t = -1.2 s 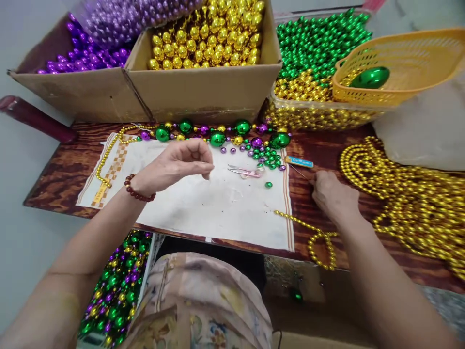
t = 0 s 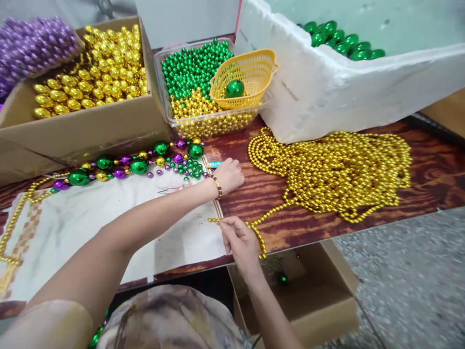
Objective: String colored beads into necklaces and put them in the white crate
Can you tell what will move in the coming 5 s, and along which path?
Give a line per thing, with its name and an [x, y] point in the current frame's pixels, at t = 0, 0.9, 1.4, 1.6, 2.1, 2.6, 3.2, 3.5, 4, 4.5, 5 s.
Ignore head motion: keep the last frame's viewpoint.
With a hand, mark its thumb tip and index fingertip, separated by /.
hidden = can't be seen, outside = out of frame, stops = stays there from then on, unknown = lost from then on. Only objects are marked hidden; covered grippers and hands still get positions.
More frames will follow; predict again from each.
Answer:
long beading needle with thread: hidden [171, 222] [153, 224] [157, 223] [159, 226] [157, 228] [155, 230] [152, 231] [147, 232] [147, 241] [127, 241]
left hand: [240, 178]/[235, 181] [163, 232]/[172, 224] [142, 234]/[152, 225] [143, 237]/[153, 226] [147, 239]/[156, 231] [147, 238]/[155, 231] [146, 238]/[154, 232] [144, 239]/[153, 233] [135, 240]/[143, 234] [132, 251]/[144, 246] [105, 253]/[113, 241]
right hand: [221, 222]/[219, 230] [175, 222]/[175, 227] [154, 226]/[157, 229] [155, 227]/[155, 230] [155, 232]/[153, 236] [154, 233]/[149, 238] [154, 232]/[152, 234] [152, 232]/[154, 233] unknown

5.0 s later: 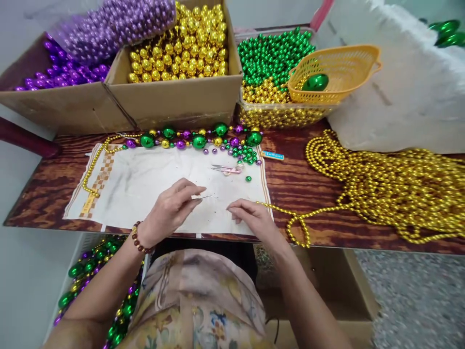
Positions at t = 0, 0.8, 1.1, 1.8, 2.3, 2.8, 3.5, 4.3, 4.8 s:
long beading needle with thread: [206, 197] [194, 178] [220, 204] [252, 236] [250, 200] [228, 196] [212, 192] [179, 161] hidden
small green bead: [248, 178] [248, 178] [248, 178] [243, 173] [237, 169] [208, 168] [190, 167] [183, 170] hidden
left hand: [199, 198]/[208, 191] [183, 181]/[190, 180] [211, 214]/[222, 216] [251, 179]/[250, 181] [237, 166]/[240, 165] [207, 164]/[211, 163] [189, 161]/[197, 163] [154, 133]/[164, 134] [118, 75]/[113, 77]
right hand: [231, 208]/[227, 210] [357, 252]/[350, 247] [321, 270]/[316, 256] [263, 248]/[257, 253] [263, 229]/[253, 224] [240, 216]/[232, 214] [223, 209]/[217, 209] [185, 171]/[185, 179] unknown

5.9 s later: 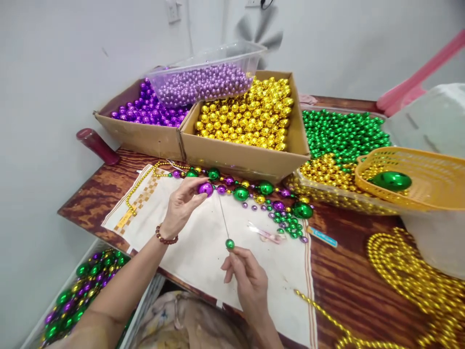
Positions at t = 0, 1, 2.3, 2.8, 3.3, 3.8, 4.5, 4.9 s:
long beading needle with thread: [225, 219] [216, 224] [261, 235] [278, 239] [286, 244] [252, 239] [240, 238] [239, 237]
small green bead: [230, 244] [219, 243] [263, 263] [275, 266] [282, 271] [259, 267] [250, 268] [248, 267]
large purple bead: [206, 190] [209, 198] [261, 251] [276, 250] [284, 257] [254, 250] [245, 251] [243, 250]
small green bead: hidden hidden hidden hidden hidden [244, 210] [231, 207] [228, 208]
left hand: [206, 194]/[206, 180] [206, 198]/[207, 190] [245, 212]/[247, 206] [268, 222]/[265, 222] [281, 219]/[279, 218] [248, 209]/[248, 207] [234, 203]/[237, 205] [232, 204]/[235, 206]
right hand: [232, 253]/[226, 253] [221, 252]/[216, 251] [265, 267]/[258, 272] [276, 271]/[270, 277] [283, 276]/[276, 281] [262, 275]/[258, 281] [255, 275]/[251, 285] [253, 274]/[250, 283]

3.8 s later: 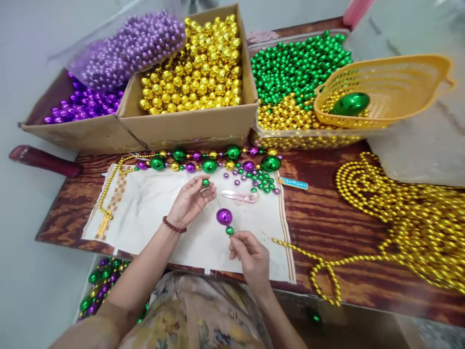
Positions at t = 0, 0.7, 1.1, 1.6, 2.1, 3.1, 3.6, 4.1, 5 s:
long beading needle with thread: [220, 207] [208, 210] [206, 209] [215, 202] [216, 211] [242, 211] outside [285, 209] [289, 188]
small green bead: [230, 231] [224, 234] [222, 233] [223, 226] [217, 219] hidden hidden hidden hidden
large purple bead: [224, 216] [216, 221] [214, 219] [220, 214] [216, 206] [173, 213] [156, 215] hidden hidden
small green bead: [206, 182] [192, 183] [190, 185] [210, 181] [207, 184] stops
left hand: [205, 181]/[207, 178] [189, 179]/[194, 179] [189, 180]/[195, 181] [208, 184]/[212, 183] [214, 193]/[223, 194] [221, 224]/[217, 233] [168, 211]/[167, 206] [298, 124]/[302, 125] [307, 142]/[310, 147]
right hand: [232, 237]/[230, 243] [224, 239]/[223, 248] [222, 239]/[222, 247] [218, 233]/[219, 235] [217, 225]/[217, 229] [251, 204]/[252, 205] [444, 234]/[432, 234] [287, 228]/[275, 226] [294, 224]/[283, 214]

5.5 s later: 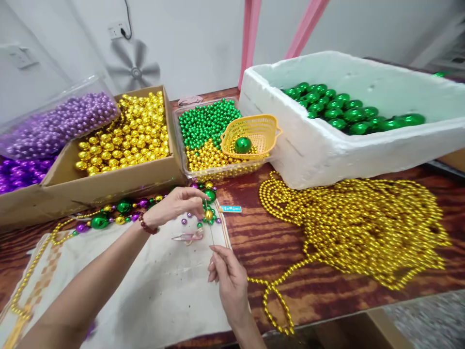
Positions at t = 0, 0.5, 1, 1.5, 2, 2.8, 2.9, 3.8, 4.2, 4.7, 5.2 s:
long beading needle with thread: [211, 231] [199, 245] [213, 240] [161, 255] [143, 263] [157, 261] [152, 263] [158, 268] [176, 237] [168, 242] [162, 248]
small gold bead: [209, 215] [206, 264] [214, 263] [166, 281] [151, 286] [159, 277] [154, 280] [158, 274] [182, 275] [181, 275] [176, 279]
large green bead: [243, 145] [247, 143] [207, 188] [122, 229] [104, 235] [119, 252] [116, 253] [155, 256] [182, 256] [175, 256] [170, 259]
small lilac bead: hidden hidden hidden hidden hidden hidden hidden [145, 225] [144, 227] [143, 230] [134, 235]
left hand: [207, 196]/[210, 201] [250, 147]/[251, 136] [209, 200]/[206, 176] [108, 238]/[111, 221] [80, 239]/[92, 227] [103, 258]/[115, 240] [100, 256]/[111, 239] [133, 262]/[144, 242] [172, 221]/[177, 214] [144, 224]/[150, 226] [136, 230]/[143, 227]
right hand: [216, 254]/[208, 250] [212, 270]/[201, 274] [213, 271]/[206, 274] [167, 294]/[164, 296] [154, 297]/[149, 299] [156, 291]/[158, 287] [153, 290]/[153, 289] [156, 276]/[160, 279] [181, 277]/[183, 281] [181, 281]/[182, 285] [177, 285]/[179, 291]

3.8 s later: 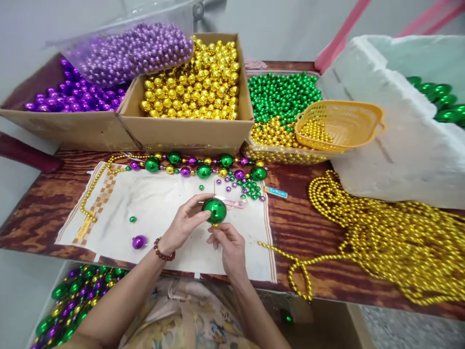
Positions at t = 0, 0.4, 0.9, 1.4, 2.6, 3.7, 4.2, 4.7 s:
long beading needle with thread: [214, 221] [228, 201] [220, 203] [215, 206] [212, 224] hidden hidden hidden
small gold bead: [214, 226] [232, 233] [230, 233] [227, 234] [211, 229] hidden hidden hidden
large green bead: [214, 210] [231, 218] [226, 217] [221, 218] [215, 213] [150, 235] hidden hidden
small lilac bead: [219, 181] [218, 183] [217, 185] [207, 187] hidden hidden hidden hidden
left hand: [208, 209]/[213, 195] [220, 187]/[224, 182] [217, 180]/[216, 184] [206, 183]/[210, 183] [218, 194]/[220, 197] [166, 226]/[167, 230] [147, 217]/[146, 217] [152, 217]/[153, 214]
right hand: [215, 227]/[214, 230] [233, 234]/[230, 238] [233, 237]/[229, 240] [230, 239]/[227, 243] [217, 230]/[216, 231] unknown

